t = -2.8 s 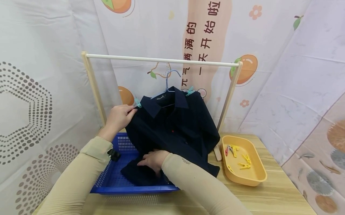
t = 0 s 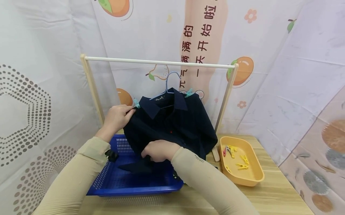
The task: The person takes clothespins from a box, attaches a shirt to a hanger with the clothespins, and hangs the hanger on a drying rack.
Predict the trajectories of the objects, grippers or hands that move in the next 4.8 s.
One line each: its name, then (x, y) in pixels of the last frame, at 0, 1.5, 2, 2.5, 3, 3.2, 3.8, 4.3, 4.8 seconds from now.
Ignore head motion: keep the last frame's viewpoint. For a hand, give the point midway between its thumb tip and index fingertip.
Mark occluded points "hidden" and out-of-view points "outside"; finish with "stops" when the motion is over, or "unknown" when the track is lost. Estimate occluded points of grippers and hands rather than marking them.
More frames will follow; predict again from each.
navy shirt clipped to a blue hanger: (171, 129) (176, 126) (177, 127) (181, 128) (186, 129) (188, 129) (188, 132) (189, 133) (188, 139)
left hand: (131, 110) (133, 109) (134, 108) (137, 109) (144, 109) (146, 109) (149, 112) (151, 115) (151, 115)
right hand: (145, 161) (169, 140) (180, 135) (195, 133) (209, 133) (211, 133) (210, 141) (212, 149) (215, 152)

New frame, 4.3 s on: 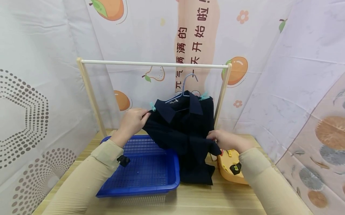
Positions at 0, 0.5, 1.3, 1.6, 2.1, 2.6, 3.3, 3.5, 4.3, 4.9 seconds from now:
navy shirt clipped to a blue hanger: (184, 132) (184, 138) stops
right hand: (208, 148) (211, 151) (209, 145) (210, 139) (212, 127) (219, 113) (227, 99) (228, 96) (225, 98) (220, 103)

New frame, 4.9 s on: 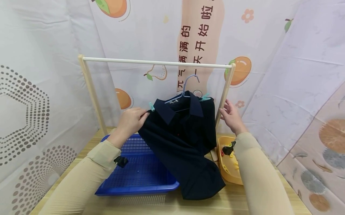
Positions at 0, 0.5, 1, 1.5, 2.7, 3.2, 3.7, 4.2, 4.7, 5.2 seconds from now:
left hand: (145, 116) (145, 116) (145, 112) (142, 107) (147, 96) (153, 92) (155, 91) (162, 97) (167, 102) (171, 108)

